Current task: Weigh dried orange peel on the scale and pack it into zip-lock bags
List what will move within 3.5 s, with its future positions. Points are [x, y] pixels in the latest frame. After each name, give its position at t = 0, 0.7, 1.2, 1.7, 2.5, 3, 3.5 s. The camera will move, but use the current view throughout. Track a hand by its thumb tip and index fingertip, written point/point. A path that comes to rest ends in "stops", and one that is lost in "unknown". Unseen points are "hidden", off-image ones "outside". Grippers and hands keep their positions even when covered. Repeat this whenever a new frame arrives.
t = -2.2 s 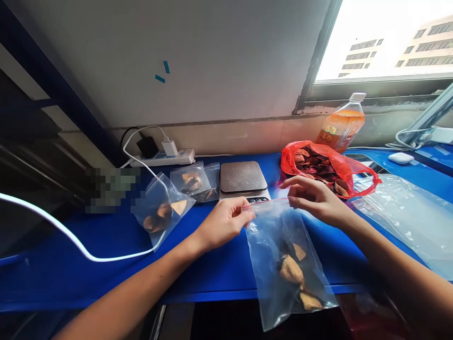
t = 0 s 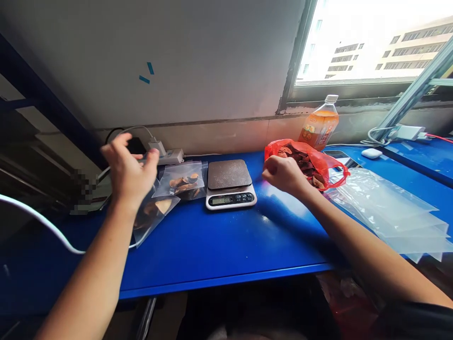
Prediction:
pale cupped bunch of dried orange peel: hidden hidden hidden hidden [324, 131] [266, 165] [257, 174]
left hand: [170, 154]/[152, 137] [193, 189]/[193, 177] [181, 192]/[195, 181] [182, 190]/[194, 180] [184, 191]/[194, 180] [244, 211]/[248, 196] [256, 220]/[258, 201]
right hand: [267, 172]/[264, 173] [284, 192]/[291, 196] [298, 154]/[294, 158] [281, 157]/[282, 159] [315, 138]/[325, 124] [263, 173]/[261, 159] [255, 180]/[252, 167]

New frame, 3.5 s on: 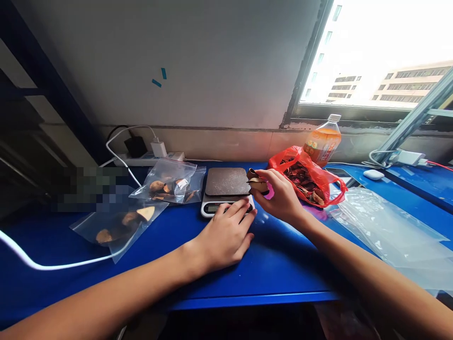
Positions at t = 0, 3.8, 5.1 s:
pale cupped bunch of dried orange peel: [258, 183] [229, 175] [229, 175]
left hand: [253, 233]/[256, 212] [253, 246]/[260, 226] [245, 228]/[249, 204]
right hand: [254, 190]/[253, 175] [291, 173]/[287, 173] [244, 226]/[242, 198]

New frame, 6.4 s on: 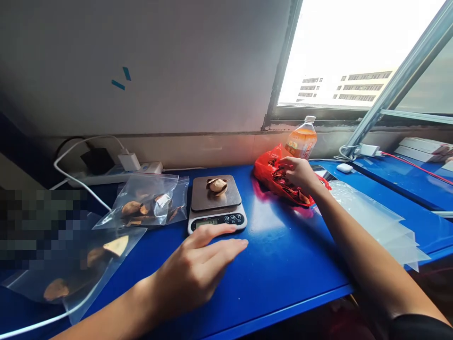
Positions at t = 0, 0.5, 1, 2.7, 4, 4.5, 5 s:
clear zip-lock bag: hidden hidden hidden [338, 185] [256, 281] [259, 287] [267, 310]
left hand: [225, 253]/[246, 247] [243, 297]/[261, 291] [245, 302]/[256, 297] [242, 299]/[257, 297] [230, 248]/[231, 252] [228, 248]/[225, 252] [227, 262]/[222, 264]
right hand: [289, 171]/[278, 164] [281, 175]/[280, 176] [270, 169]/[267, 167] [352, 152]/[349, 137] [245, 228]/[230, 226] [234, 240]/[219, 237] [226, 263]/[222, 261]

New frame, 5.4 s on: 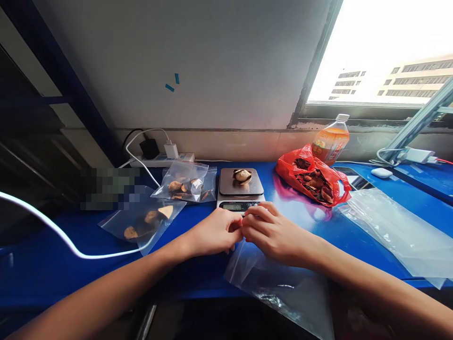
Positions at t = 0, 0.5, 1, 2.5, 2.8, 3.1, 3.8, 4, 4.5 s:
clear zip-lock bag: [282, 283] [276, 291] [269, 287] [241, 273] [219, 280] [206, 274] [227, 233] [233, 235] [236, 237]
pale cupped bunch of dried orange peel: [242, 176] [242, 176] [242, 176] [252, 208] [246, 223] [236, 225] [233, 237] [234, 244] [238, 249]
left hand: [245, 235]/[244, 241] [241, 234]/[236, 244] [250, 233]/[243, 247] [229, 224]/[229, 232] [225, 218]/[227, 224] [227, 211]/[227, 217] [219, 188]/[219, 188] [220, 192]/[222, 183] [219, 192]/[223, 186]
right hand: [248, 235]/[246, 237] [247, 252]/[240, 253] [258, 228]/[242, 231] [250, 208]/[243, 204] [237, 213]/[236, 221] [229, 211]/[227, 214] [248, 194]/[245, 190] [257, 200]/[248, 185] [253, 199]/[246, 189]

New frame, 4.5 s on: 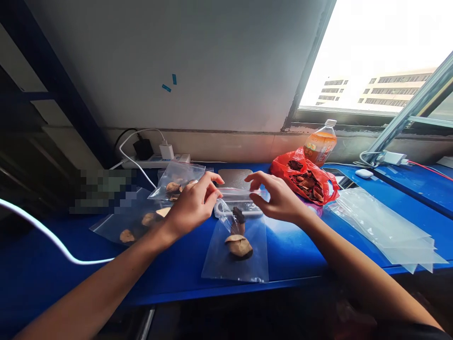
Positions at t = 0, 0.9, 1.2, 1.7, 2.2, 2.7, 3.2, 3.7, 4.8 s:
clear zip-lock bag: [237, 236] [241, 267] [215, 237] [182, 186] [211, 206] [210, 209] [179, 171] [190, 177] [190, 177]
pale cupped bunch of dried orange peel: [239, 246] [246, 279] [216, 256] [193, 200] [201, 220] [199, 230] [179, 184] [196, 174] [196, 174]
left hand: [220, 192]/[223, 186] [230, 209]/[238, 208] [201, 187]/[199, 188] [163, 159]/[170, 155] [206, 186]/[213, 175] [198, 179]/[202, 163] [161, 142]/[146, 118] [191, 176]/[182, 153] [192, 179]/[185, 157]
right hand: [253, 199]/[245, 189] [243, 218]/[252, 225] [258, 208]/[266, 217] [267, 195]/[260, 199] [245, 197]/[243, 192] [244, 208]/[260, 222] [323, 179]/[319, 187] [297, 175]/[297, 177] [304, 173]/[303, 174]

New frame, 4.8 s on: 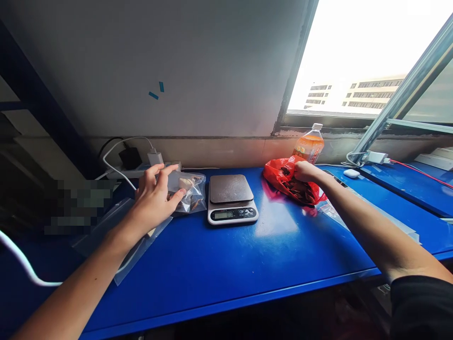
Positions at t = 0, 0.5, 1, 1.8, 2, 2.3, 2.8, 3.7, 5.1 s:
curled brown orange peel piece: hidden hidden hidden [214, 212] [212, 210] [195, 195] [228, 189] [234, 189] [234, 189]
dark orange peel piece: hidden hidden hidden [231, 210] [231, 209] [249, 192] [252, 186] [245, 199] [228, 229]
left hand: [182, 189]/[174, 167] [184, 190]/[181, 171] [184, 189]/[181, 171] [230, 214]/[229, 200] [230, 209]/[225, 202] [212, 196]/[206, 185] [228, 187]/[230, 178] [228, 207]/[230, 202] [235, 232]/[234, 246]
right hand: [296, 177]/[295, 177] [289, 176]/[292, 178] [293, 178]/[290, 177] [232, 213]/[222, 213] [239, 210]/[226, 209] [253, 188]/[243, 188] [254, 187]/[247, 181] [248, 199]/[242, 195] [226, 249]/[214, 221]

